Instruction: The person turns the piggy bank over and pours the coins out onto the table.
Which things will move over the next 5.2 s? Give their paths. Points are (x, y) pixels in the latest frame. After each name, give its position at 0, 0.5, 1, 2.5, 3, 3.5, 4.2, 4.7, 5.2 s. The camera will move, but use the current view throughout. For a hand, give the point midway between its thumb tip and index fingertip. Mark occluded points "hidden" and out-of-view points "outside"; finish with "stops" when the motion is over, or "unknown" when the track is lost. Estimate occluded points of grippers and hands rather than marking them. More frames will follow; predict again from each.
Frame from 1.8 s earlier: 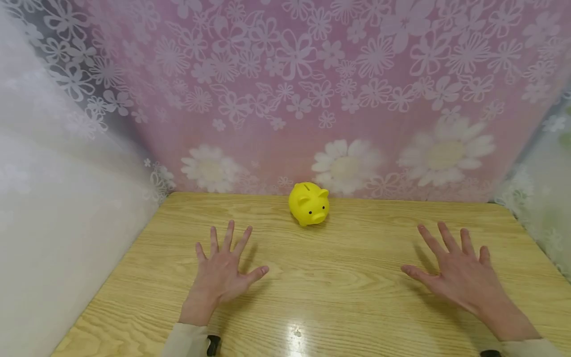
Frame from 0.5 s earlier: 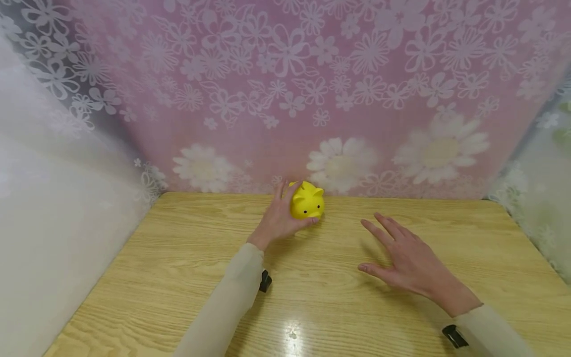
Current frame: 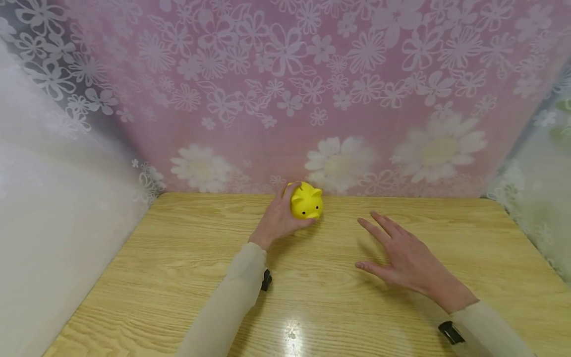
yellow piggy bank: (306, 202) (314, 215) (332, 233) (348, 246) (343, 239) (342, 236) (332, 231) (332, 235) (332, 237)
round black plug: hidden hidden hidden (351, 255) (345, 245) (343, 240) (333, 234) (333, 238) (334, 241)
left hand: (314, 202) (322, 212) (337, 223) (352, 223) (343, 213) (341, 211) (332, 205) (334, 209) (336, 210)
right hand: (364, 241) (363, 237) (351, 243) (367, 227) (367, 228) (353, 244) (339, 237) (337, 239) (339, 243)

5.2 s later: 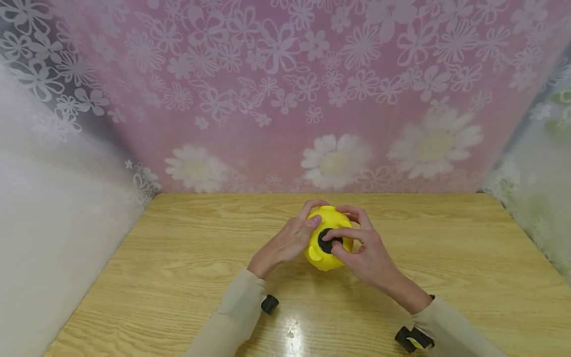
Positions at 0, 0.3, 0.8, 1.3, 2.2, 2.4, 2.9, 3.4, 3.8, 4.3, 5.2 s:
yellow piggy bank: (328, 237) (328, 237) (330, 237) (331, 236) (325, 226) (326, 227) (324, 225) (327, 226) stops
right hand: (335, 243) (334, 244) (334, 247) (335, 245) (341, 241) (343, 241) (346, 239) (346, 237) (349, 234) (341, 237) (347, 239)

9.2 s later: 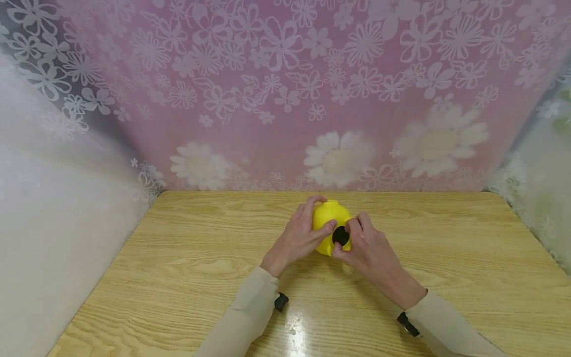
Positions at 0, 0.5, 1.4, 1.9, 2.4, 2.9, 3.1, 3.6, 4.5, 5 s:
round black plug: (341, 236) (341, 236) (354, 231) (390, 234) (420, 240) (430, 249) stops
right hand: (351, 240) (351, 239) (359, 234) (391, 237) (418, 242) (430, 249) (431, 250) (422, 245) (352, 227) (356, 221)

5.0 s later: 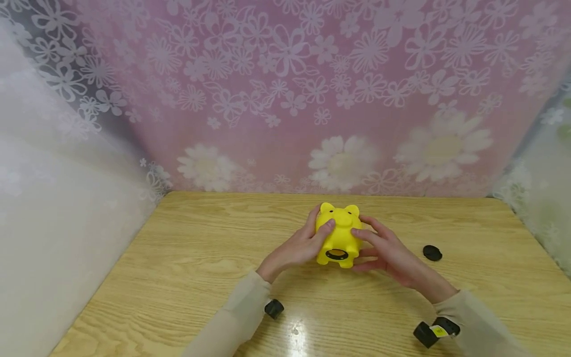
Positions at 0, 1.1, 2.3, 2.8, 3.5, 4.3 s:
yellow piggy bank: (339, 234) (337, 226) (337, 221) (335, 224) (335, 229) (336, 223)
left hand: (335, 211) (335, 240) (336, 223) (335, 206) (334, 212) (335, 230)
right hand: (360, 223) (353, 240) (355, 225) (353, 210) (352, 216) (354, 232)

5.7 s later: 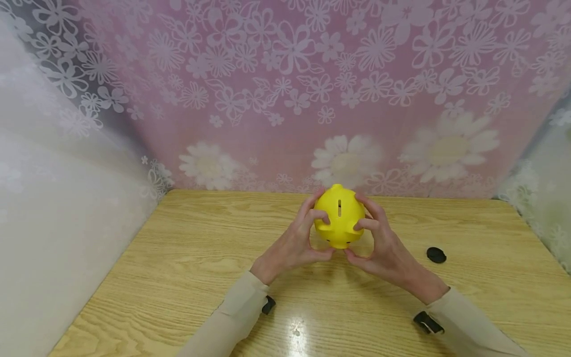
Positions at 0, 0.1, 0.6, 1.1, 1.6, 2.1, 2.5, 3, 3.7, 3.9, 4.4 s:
yellow piggy bank: (339, 216) (339, 216) (339, 223) (337, 232) (338, 235) (338, 235) (340, 229) (340, 214) stops
left hand: (335, 235) (335, 235) (337, 211) (337, 206) (338, 209) (337, 212) (340, 220) (336, 232) stops
right hand: (357, 237) (356, 236) (358, 214) (357, 211) (355, 215) (356, 216) (356, 221) (358, 233) stops

